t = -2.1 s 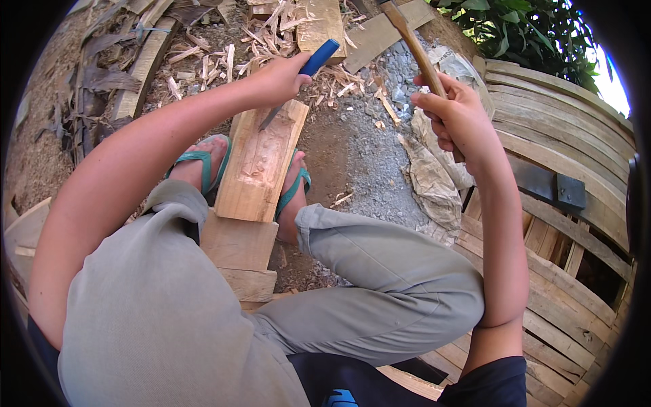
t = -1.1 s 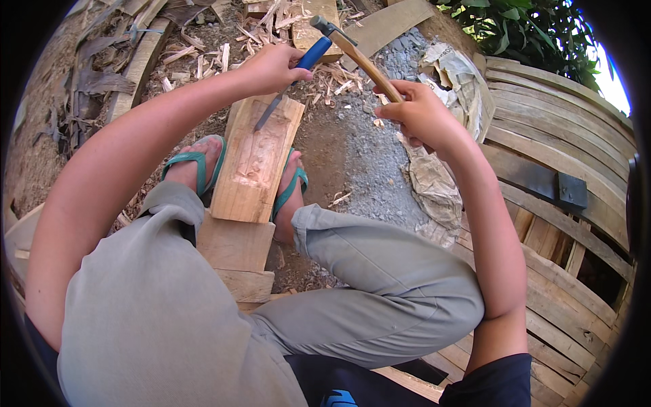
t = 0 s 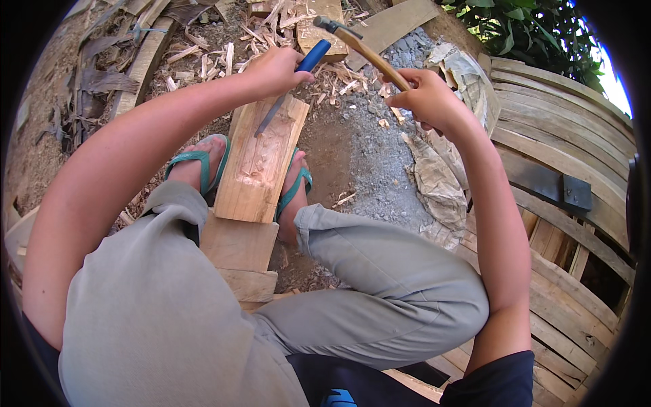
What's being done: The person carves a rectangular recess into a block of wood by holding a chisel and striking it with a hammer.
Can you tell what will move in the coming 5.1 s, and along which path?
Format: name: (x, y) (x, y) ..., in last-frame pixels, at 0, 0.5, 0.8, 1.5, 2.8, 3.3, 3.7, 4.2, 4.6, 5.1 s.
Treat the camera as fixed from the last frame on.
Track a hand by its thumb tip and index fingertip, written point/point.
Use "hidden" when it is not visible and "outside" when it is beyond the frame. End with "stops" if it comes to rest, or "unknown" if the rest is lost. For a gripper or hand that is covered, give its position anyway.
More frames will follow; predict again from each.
wooden-handled claw hammer: (376, 62) (401, 52) (371, 72) (378, 57) (389, 59) (379, 57) (380, 55) (394, 53) (391, 54) (417, 45)
left hand: (314, 78)/(301, 71) (312, 80)/(300, 74) (307, 81)/(296, 73) (305, 81)/(293, 76) (313, 74)/(312, 60) (310, 73)/(307, 59) (311, 73)/(305, 62) (305, 71)/(297, 66) (308, 75)/(297, 67) (309, 77)/(299, 71)
right hand: (390, 97)/(388, 82) (396, 87)/(398, 72) (384, 110)/(382, 95) (378, 101)/(379, 82) (393, 102)/(394, 83) (394, 102)/(393, 76) (405, 106)/(399, 82) (401, 97)/(400, 75) (392, 99)/(391, 78) (399, 85)/(407, 67)

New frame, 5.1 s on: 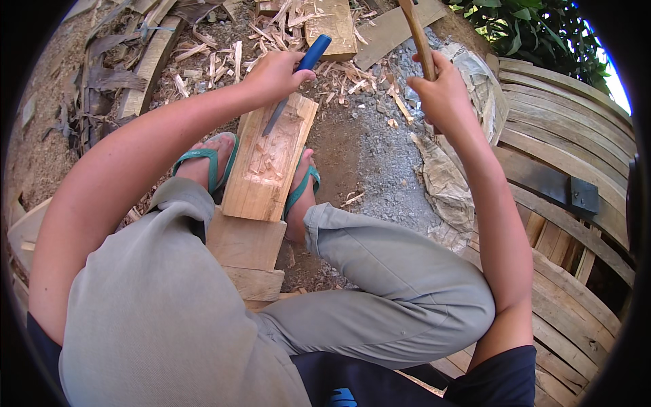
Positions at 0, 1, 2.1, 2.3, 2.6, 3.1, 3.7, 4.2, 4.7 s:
blue-handled chisel: (295, 83) (291, 84) (291, 88) (291, 87) (291, 88) (290, 89) (288, 91) (284, 94) (283, 111)
wooden-handled claw hammer: (420, 41) (435, 51) (377, 70) (418, 50) (417, 48) (453, 35) (431, 36) (398, 52) (371, 81)
left hand: (312, 74)/(302, 69) (307, 78)/(298, 71) (307, 81)/(296, 73) (307, 81)/(296, 75) (307, 82)/(297, 76) (306, 82)/(296, 77) (304, 83)/(294, 75) (302, 87)/(290, 81) (300, 101)/(289, 90)
right hand: (403, 81)/(411, 63) (429, 82)/(432, 76) (394, 113)/(394, 99) (413, 84)/(418, 74) (404, 88)/(411, 79) (426, 66)/(435, 60) (408, 66)/(420, 62) (401, 89)/(409, 82) (392, 117)/(394, 106)

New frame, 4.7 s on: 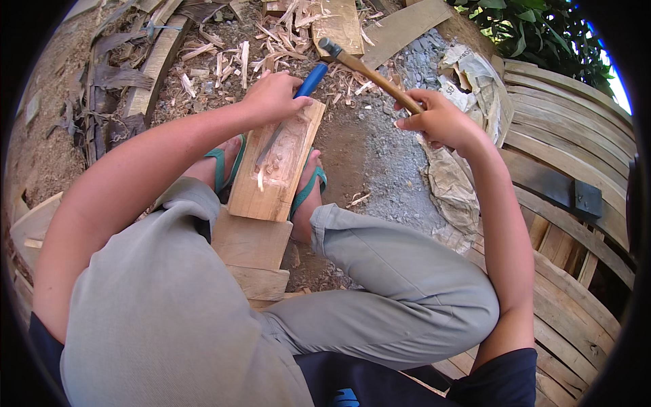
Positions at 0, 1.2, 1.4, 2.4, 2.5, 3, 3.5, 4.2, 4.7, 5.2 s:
blue-handled chisel: (291, 111) (322, 61) (324, 62) (323, 70) (324, 69) (324, 64) (324, 61) (324, 59) (318, 60) (312, 80)
wooden-handled claw hammer: (380, 82) (405, 60) (411, 61) (504, 72) (565, 77) (461, 66) (453, 61) (556, 61) (463, 57) (410, 78)
left hand: (309, 101)/(298, 89) (342, 65)/(346, 47) (340, 66)/(345, 47) (340, 77)/(345, 59) (341, 75)/(347, 58) (338, 70)/(342, 54) (340, 66)/(342, 53) (341, 62)/(341, 46) (336, 60)/(333, 53) (326, 76)/(324, 67)
right hand: (401, 119)/(403, 108) (410, 102)/(414, 87) (414, 100)/(419, 90) (495, 141)/(505, 136) (523, 137)/(530, 140) (454, 130)/(466, 131) (452, 125)/(464, 124) (510, 95)/(516, 105) (457, 115)/(468, 117) (424, 132)/(436, 128)

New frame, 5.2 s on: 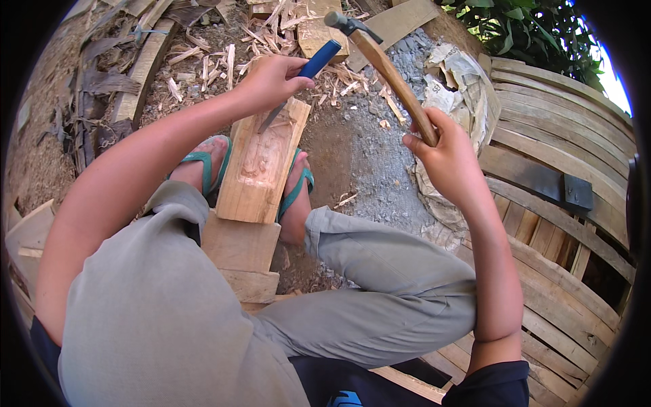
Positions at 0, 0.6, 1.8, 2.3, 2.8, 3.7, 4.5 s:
blue-handled chisel: (297, 82) (305, 56) (303, 64) (305, 63) (304, 61) (301, 57) (303, 62)
wooden-handled claw hammer: (394, 78) (429, 59) (412, 70) (440, 58) (437, 55) (467, 49) (497, 46)
left hand: (311, 79)/(309, 69) (317, 60)/(320, 37) (317, 71)/(323, 49) (320, 70)/(324, 48) (319, 67)/(320, 49) (312, 60)/(315, 42) (313, 67)/(319, 45)
right hand: (408, 132)/(420, 126) (422, 119)/(432, 117) (420, 131)/(436, 130) (434, 116)/(446, 116) (433, 112)/(448, 112) (444, 103)/(456, 105) (450, 100)/(461, 101)

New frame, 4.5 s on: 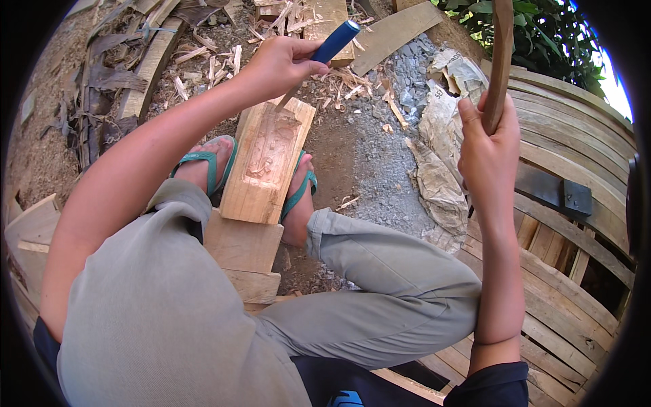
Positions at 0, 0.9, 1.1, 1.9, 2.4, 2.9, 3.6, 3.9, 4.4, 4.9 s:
blue-handled chisel: (311, 65) (303, 83) (313, 73) (311, 70) (312, 70) (310, 78) (315, 73) stops
wooden-handled claw hammer: (501, 56) (449, 61) (482, 53) (441, 67) (425, 69) (393, 87) (470, 65) (421, 77) (438, 74) (447, 70)
left hand: (321, 71)/(327, 49) (317, 86)/(321, 67) (327, 79)/(333, 58) (322, 79)/(331, 54) (325, 79)/(331, 57) (324, 81)/(329, 62) (326, 80)/(336, 61) (327, 79)/(336, 61) (325, 75)/(333, 57) (326, 78)/(334, 63)
right hand: (455, 107)/(465, 108) (433, 114)/(447, 117) (453, 104)/(465, 108) (419, 133)/(434, 132) (423, 131)/(435, 132) (408, 143)/(424, 142) (446, 120)/(460, 124) (425, 139)/(439, 139) (433, 137)/(443, 137) (436, 132)/(445, 130)

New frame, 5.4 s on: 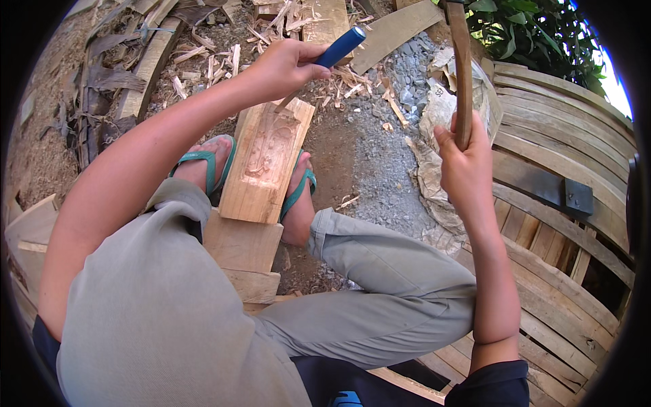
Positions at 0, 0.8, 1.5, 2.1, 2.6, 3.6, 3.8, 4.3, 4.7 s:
blue-handled chisel: (313, 68) (300, 75) (310, 65) (311, 74) stops
wooden-handled claw hammer: (463, 66) (450, 66) (443, 72) (425, 77) (460, 67) (401, 84) (443, 70) (400, 85) (398, 86)
left hand: (327, 75)/(334, 63) (313, 78)/(319, 63) (319, 73)/(328, 53) (324, 83)/(334, 58) stops
right hand: (435, 130)/(444, 130) (435, 130)/(445, 132) (434, 135)/(446, 135) (427, 142)/(438, 140) (437, 126)/(451, 127) (412, 146)/(424, 145) (428, 134)/(438, 133) (415, 145)/(425, 144) (410, 148)/(422, 144)

